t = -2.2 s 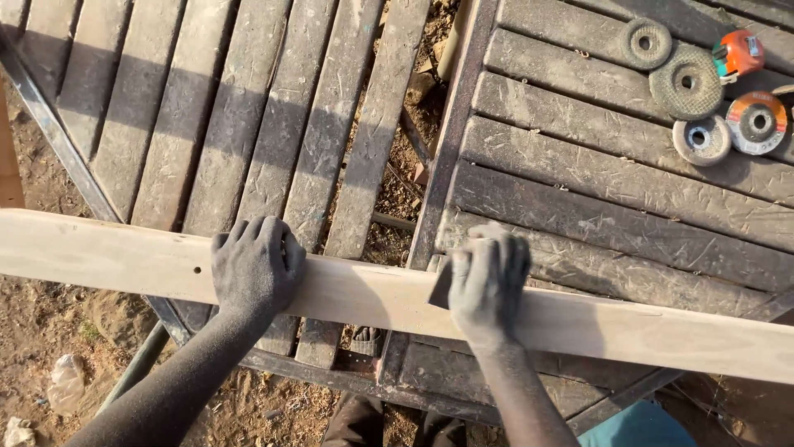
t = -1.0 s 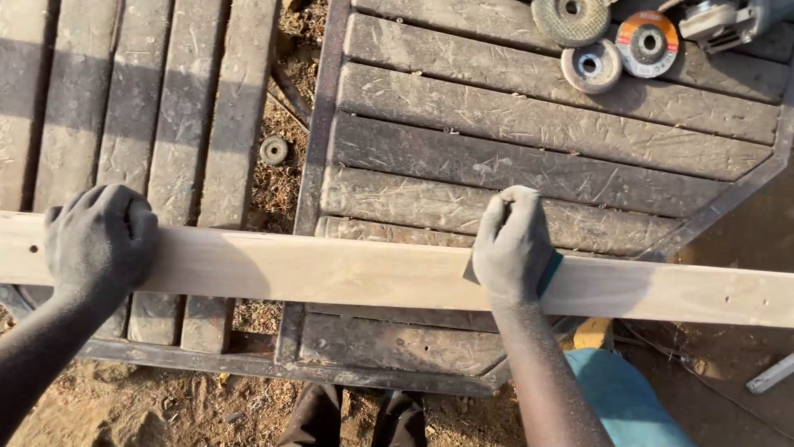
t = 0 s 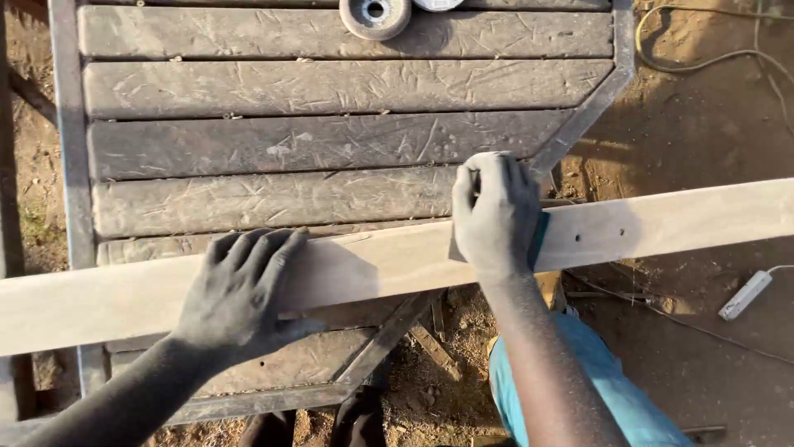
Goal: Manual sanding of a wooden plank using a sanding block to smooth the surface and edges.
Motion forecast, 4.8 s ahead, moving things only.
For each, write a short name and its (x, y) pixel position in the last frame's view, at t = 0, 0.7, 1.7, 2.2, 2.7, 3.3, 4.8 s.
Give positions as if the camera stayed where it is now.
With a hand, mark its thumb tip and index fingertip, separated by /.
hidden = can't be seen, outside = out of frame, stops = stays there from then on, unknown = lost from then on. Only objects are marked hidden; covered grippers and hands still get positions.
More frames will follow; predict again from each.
long pale wooden plank: (236, 286) (109, 318) (158, 308) (206, 305) (182, 301) (132, 312) (148, 313)
teal sanding block with dark sandpaper: (502, 233) (321, 275) (657, 230) (665, 244) (657, 253) (698, 246) (694, 263)
left hand: (327, 324)/(300, 230) (243, 347)/(228, 265) (210, 254)/(203, 259) (197, 256)/(201, 266) (207, 258)/(207, 256) (210, 261)/(204, 260) (219, 254)/(203, 251)
right hand: (468, 170)/(469, 175) (229, 242)/(239, 245) (641, 167)/(638, 169) (601, 208)/(610, 165) (583, 206)/(617, 158) (679, 207)/(709, 172) (644, 199)/(651, 225)

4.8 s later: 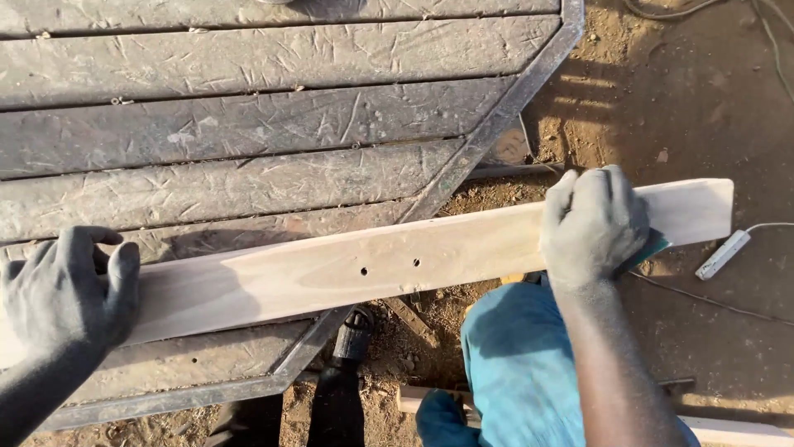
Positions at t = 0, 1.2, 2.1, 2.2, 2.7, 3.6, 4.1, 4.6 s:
long pale wooden plank: (50, 317) (29, 323) (16, 323) (11, 331) (4, 334) (30, 328) (39, 326) (33, 332)
teal sanding block with dark sandpaper: (620, 242) (599, 256) (580, 264) (595, 263) (537, 223) (531, 289) (594, 285) (456, 265)
left hand: (127, 250)/(116, 246) (124, 255)/(105, 241) (111, 249)/(93, 234) (127, 252)/(109, 240) (118, 243)/(105, 246) (112, 243)/(105, 260) (115, 245)/(111, 260) (112, 245)/(106, 268)
right hand: (575, 174)/(581, 201) (574, 212)/(569, 225) (547, 217)/(544, 229) (565, 213)/(558, 219) (509, 227)/(524, 205) (512, 300)/(524, 264) (553, 301)/(566, 252) (442, 277)/(437, 230)

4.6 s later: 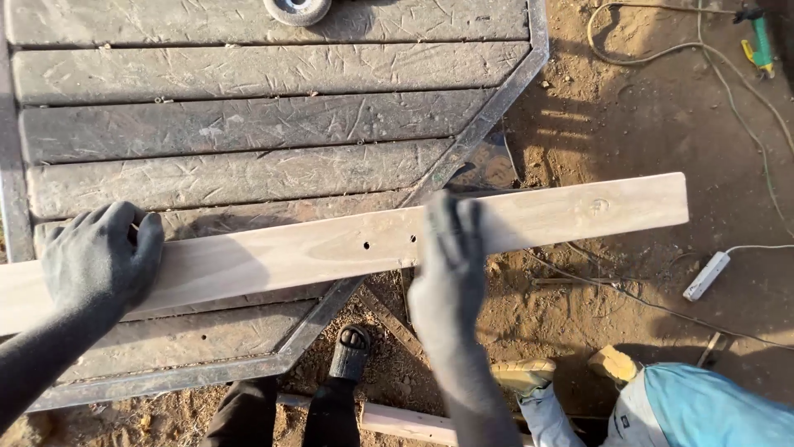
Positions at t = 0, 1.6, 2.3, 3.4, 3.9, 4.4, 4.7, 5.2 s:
long pale wooden plank: (68, 291) (11, 353) (130, 331) (133, 334) (120, 315) outside outside outside
teal sanding block with dark sandpaper: (453, 236) (338, 316) (383, 296) (610, 256) (518, 242) (423, 228) (398, 223) (462, 187)
left hand: (147, 218)/(136, 241) (180, 342)/(159, 335) (288, 258)/(269, 265) (319, 295)/(290, 281) (308, 322)/(295, 269) (51, 288)/(40, 241) (140, 205)/(131, 213) (106, 199)/(78, 215)
right hand: (441, 250)/(436, 202) (313, 338)/(330, 295) (378, 321)/(352, 292) (562, 293)/(604, 234) unknown

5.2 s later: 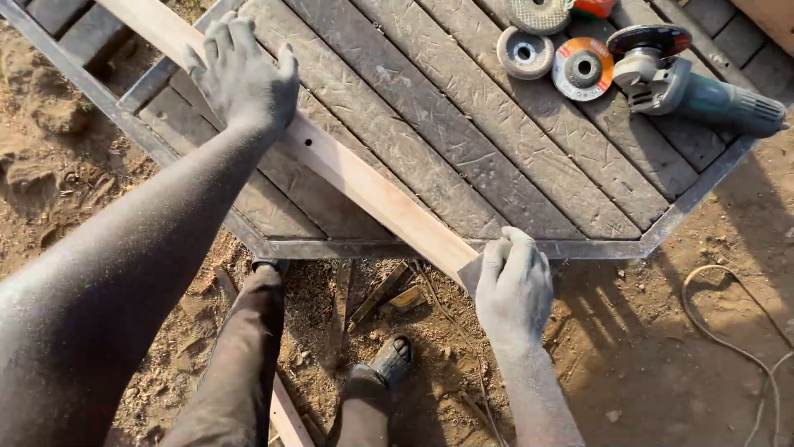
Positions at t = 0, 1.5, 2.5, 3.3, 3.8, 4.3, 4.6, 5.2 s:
long pale wooden plank: (174, 35) (239, 96) (195, 63) (233, 82) (214, 78) (185, 47) (195, 46) (181, 44)
teal sanding block with dark sandpaper: (494, 273) (407, 231) (476, 247) (393, 181) (356, 164) (387, 172) (402, 197) (362, 169)
left hand: (286, 46)/(261, 36) (281, 85)/(280, 86) (274, 57)/(268, 70) (270, 85)/(273, 77) (276, 59)/(269, 80) (279, 52)/(273, 61) (226, 2)/outside outside
right hand: (497, 241)/(507, 229) (402, 203)/(416, 199) (471, 203)/(478, 217) (392, 148)/(405, 161) (358, 143)/(372, 143) (377, 137)/(392, 143) (392, 159)/(408, 169) (355, 134)/(368, 150)

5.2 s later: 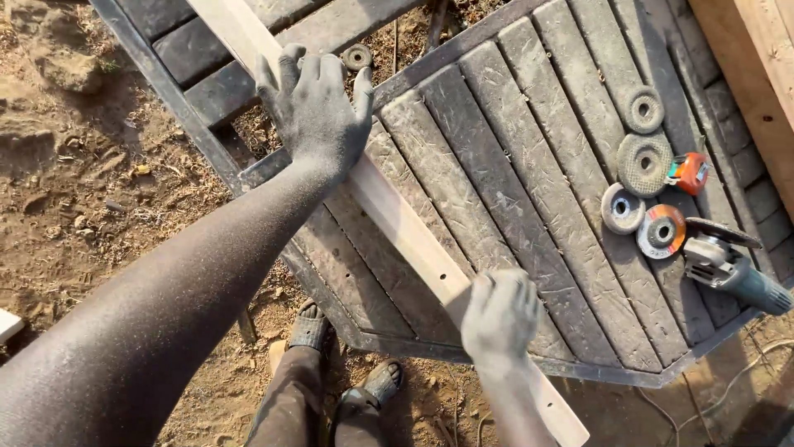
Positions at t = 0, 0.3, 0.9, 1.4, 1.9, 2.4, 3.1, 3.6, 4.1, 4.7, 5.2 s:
long pale wooden plank: (341, 155) (343, 163) (344, 158) (338, 158) (336, 148) (333, 152) (337, 159) (337, 152) (340, 151) (344, 149) (331, 132)
teal sanding block with dark sandpaper: (484, 305) (445, 253) (442, 278) (582, 397) (422, 236) (597, 419) (588, 403) (582, 412) (538, 369) (410, 233) (523, 335)
left hand: (362, 70)/(340, 78) (363, 74)/(343, 89) (361, 79)/(348, 93) (363, 87)/(346, 97) (354, 80)/(343, 92) (350, 79)/(338, 97) (346, 81)/(331, 107) (349, 83)/(339, 105) unknown
right hand: (485, 273)/(487, 283) (445, 217)/(449, 229) (446, 250)/(450, 252) (595, 373)/(598, 380) (398, 180)/(405, 182) (615, 389)/(600, 396) (597, 349)/(580, 360) (596, 372)/(581, 384) (544, 337)/(542, 339) (381, 162)/(391, 174) (514, 300)/(517, 289)

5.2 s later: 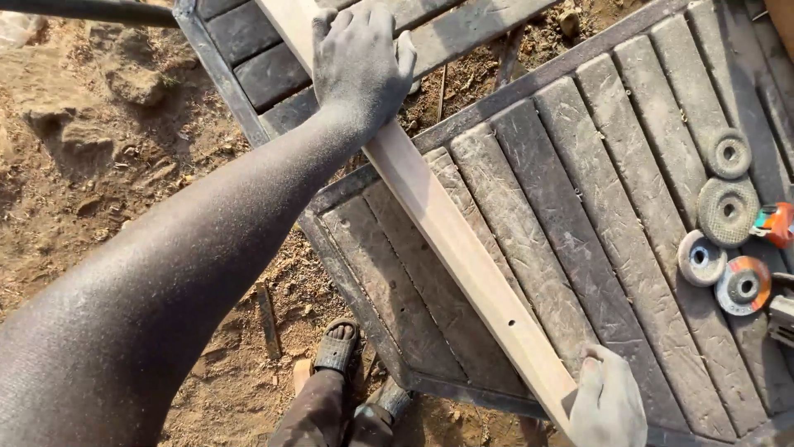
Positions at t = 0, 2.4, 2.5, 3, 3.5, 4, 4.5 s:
teal sanding block with dark sandpaper: (595, 400) (516, 321) (480, 256) (509, 323) (594, 409) (454, 176) (500, 275)
left hand: (405, 35)/(388, 38) (382, 57)/(375, 69) (380, 57)/(374, 69) (382, 43)/(376, 51) (389, 41)/(376, 47) (389, 32)/(380, 38) (395, 34)/(382, 35)
right hand: (587, 359)/(587, 345) (510, 283)/(523, 281) (466, 206)/(484, 202) (505, 277)/(516, 278) (603, 378)/(610, 373) (461, 148)/(467, 141) (504, 235)/(508, 248)

